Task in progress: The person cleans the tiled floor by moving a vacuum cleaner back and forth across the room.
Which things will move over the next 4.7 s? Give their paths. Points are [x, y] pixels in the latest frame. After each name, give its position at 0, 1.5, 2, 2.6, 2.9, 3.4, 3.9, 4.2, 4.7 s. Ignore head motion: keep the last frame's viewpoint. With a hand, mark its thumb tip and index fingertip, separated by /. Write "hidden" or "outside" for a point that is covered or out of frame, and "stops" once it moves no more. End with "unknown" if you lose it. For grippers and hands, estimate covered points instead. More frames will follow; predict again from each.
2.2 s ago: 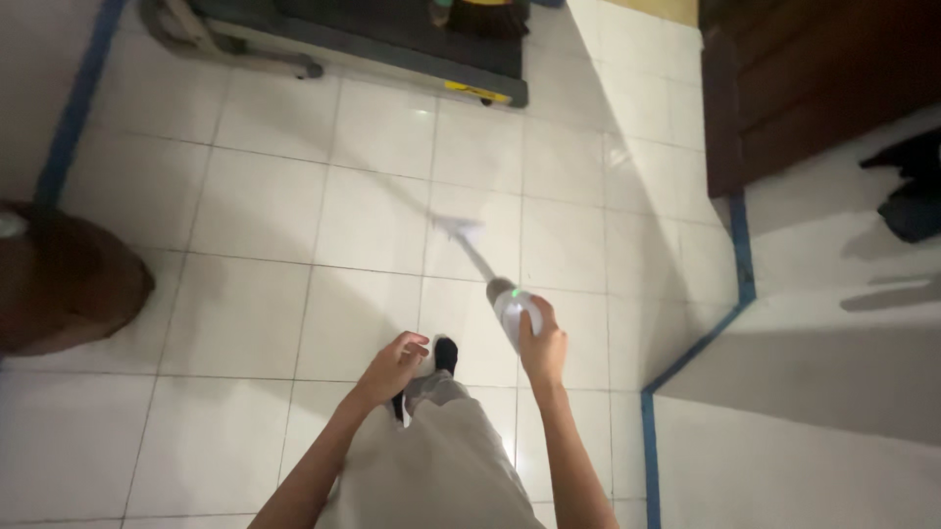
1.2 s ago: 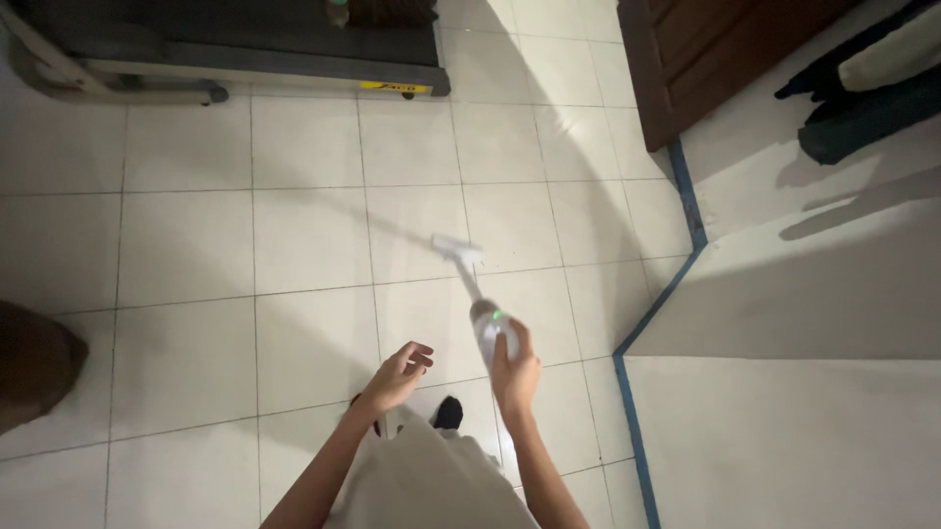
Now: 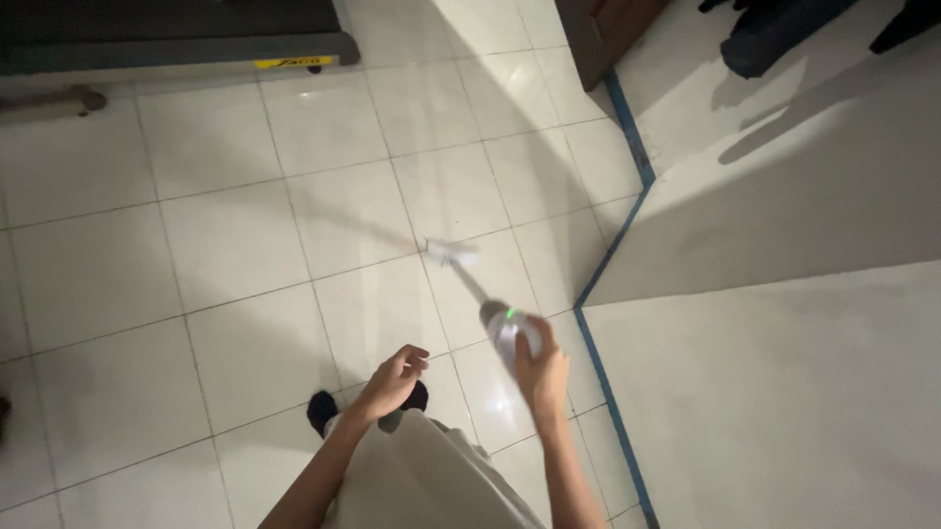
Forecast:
white stick vacuum cleaner: [493, 312] [482, 430] [499, 417] [517, 422] outside [492, 506] [455, 475] [432, 459] [407, 447]
left hand: [419, 368]/[426, 358] [402, 424]/[412, 415] [390, 434]/[401, 426] [404, 453]/[411, 447] [429, 492]/[438, 483] outside outside/[392, 528] outside outside/[363, 525]
right hand: [524, 336]/[528, 316] [506, 463]/[523, 446] [516, 456]/[532, 444] [510, 467]/[531, 453] outside outside outside/[488, 500] [457, 510]/[463, 479] [428, 490]/[439, 466]

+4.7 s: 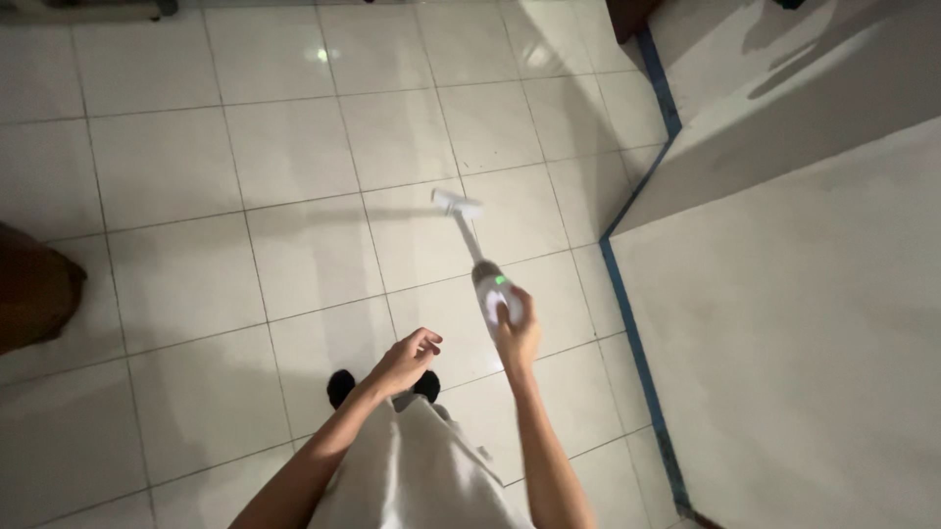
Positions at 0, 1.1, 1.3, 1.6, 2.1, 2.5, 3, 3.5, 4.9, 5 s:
white stick vacuum cleaner: [484, 270] [455, 285] [456, 307] [446, 275] [427, 280] [441, 340] [412, 291] [396, 282] [337, 255] [346, 262]
left hand: [429, 351]/[437, 343] [400, 355]/[409, 345] [398, 357]/[407, 348] [404, 361]/[411, 354] [407, 370]/[414, 363] [391, 362]/[398, 353] [395, 371]/[400, 359] [415, 381]/[415, 368] [322, 362]/[330, 349] [322, 364]/[331, 351]
right hand: [502, 306]/[511, 288] [493, 326]/[491, 294] [493, 346]/[494, 314] [476, 326]/[476, 295] [462, 330]/[458, 298] [502, 373]/[494, 339] [461, 324]/[450, 296] [435, 313]/[432, 287] [363, 302]/[373, 316] [378, 307]/[387, 320]

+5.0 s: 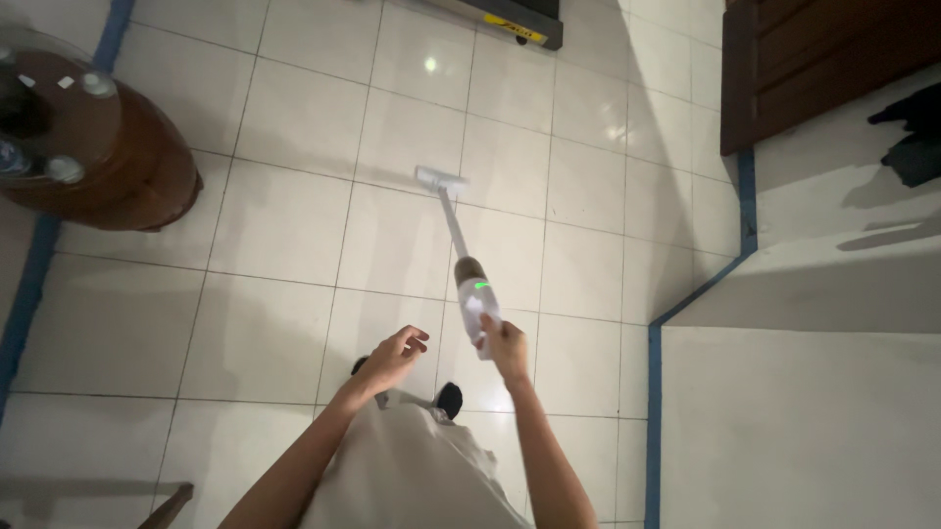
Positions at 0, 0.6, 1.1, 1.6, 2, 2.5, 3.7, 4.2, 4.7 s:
white stick vacuum cleaner: [468, 267] [475, 277] [508, 340] [489, 341] [433, 304] [422, 342] [349, 285] [301, 238] [312, 256]
left hand: [417, 349]/[424, 341] [426, 356]/[432, 348] [459, 379]/[462, 368] [462, 415]/[463, 399] [428, 403]/[432, 385] [371, 397]/[378, 381] [323, 382]/[324, 368] [330, 338]/[332, 328] [331, 323]/[331, 308]
right hand: [484, 317]/[482, 331] [506, 308]/[498, 326] [565, 364]/[564, 372] [535, 358]/[533, 376] [468, 329]/[467, 343] [478, 359]/[481, 372] [400, 278]/[414, 303] [346, 249]/[362, 271] [371, 237]/[396, 253]

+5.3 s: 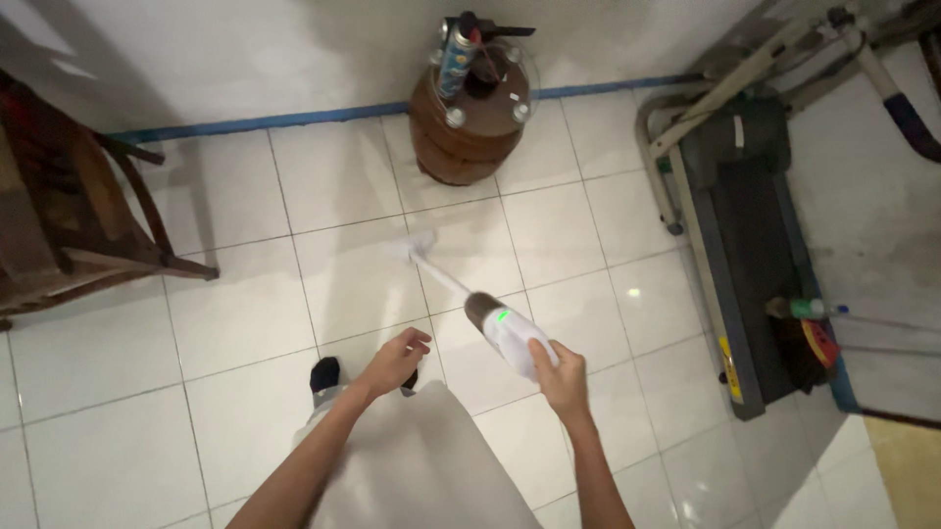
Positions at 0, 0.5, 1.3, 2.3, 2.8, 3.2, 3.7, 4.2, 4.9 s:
white stick vacuum cleaner: [479, 306] [446, 272] [408, 205] [353, 187] [354, 216] [353, 249] [290, 215] [253, 217] [220, 227]
left hand: [419, 350]/[426, 340] [400, 335]/[407, 325] [335, 257]/[345, 252] [338, 271]/[346, 263] [321, 297]/[328, 285] [317, 318]/[323, 305] [252, 311]/[262, 296] [207, 316]/[223, 305] [200, 341]/[218, 328]
right hand: [533, 342]/[534, 362] [489, 298]/[487, 309] [462, 222]/[463, 254] [392, 223]/[392, 245] [396, 243]/[401, 267] [400, 287]/[409, 283] [328, 261]/[332, 230] [296, 266]/[297, 240] [254, 272]/[256, 246]

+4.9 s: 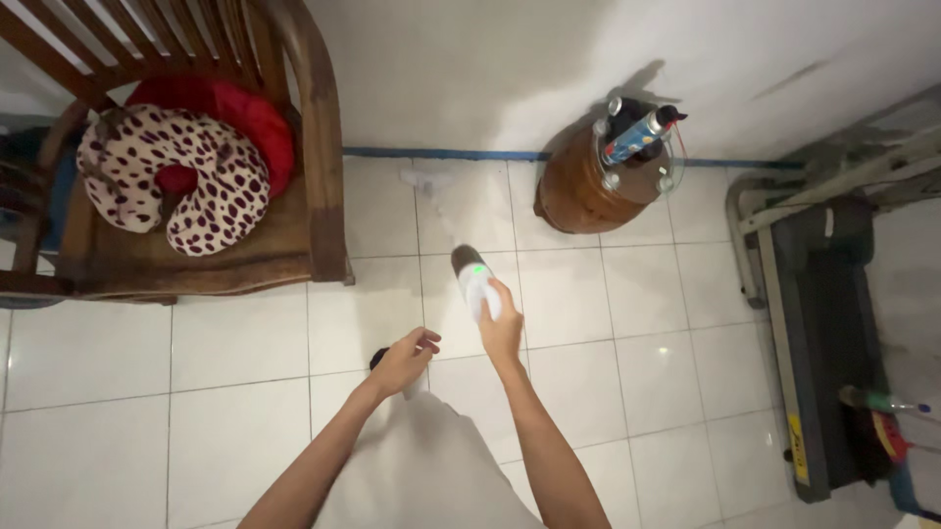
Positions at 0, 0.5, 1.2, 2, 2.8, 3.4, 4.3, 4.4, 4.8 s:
white stick vacuum cleaner: [465, 259] [472, 385] [435, 372] [384, 302] [392, 419] [422, 507] [407, 423] [433, 399] [428, 426]
left hand: [428, 351]/[436, 342] [427, 411]/[434, 398] [393, 410]/[403, 396] [329, 366]/[343, 354] [352, 395]/[365, 385] [367, 464]/[381, 454] [354, 390]/[371, 388] [357, 392]/[371, 393] [355, 383]/[370, 385]
right hand: [485, 300]/[491, 279] [523, 428]/[519, 402] [487, 422]/[482, 394] [411, 337]/[423, 323] [409, 460]/[425, 441] outside [389, 467]/[411, 465] [407, 443]/[428, 441] [421, 476]/[449, 465]

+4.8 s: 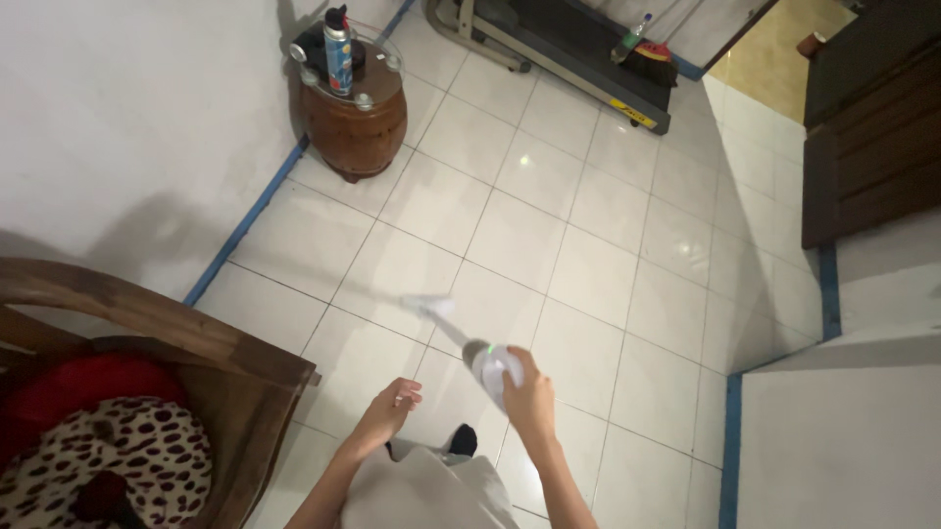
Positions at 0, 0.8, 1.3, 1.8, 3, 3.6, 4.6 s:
white stick vacuum cleaner: [475, 351] [495, 392] [525, 353] [532, 353] [619, 447] [646, 410] [647, 429]
left hand: [410, 400]/[418, 388] [417, 412]/[426, 398] [415, 407]/[425, 399] [435, 409]/[442, 403] [517, 423]/[525, 417] [546, 441]/[551, 436] [563, 415]/[568, 414]
right hand: [507, 374]/[510, 349] [525, 424]/[531, 400] [561, 387]/[562, 360] [551, 398]/[558, 374] [648, 484]/[656, 459] [672, 455]/[677, 426] [656, 472]/[633, 475]

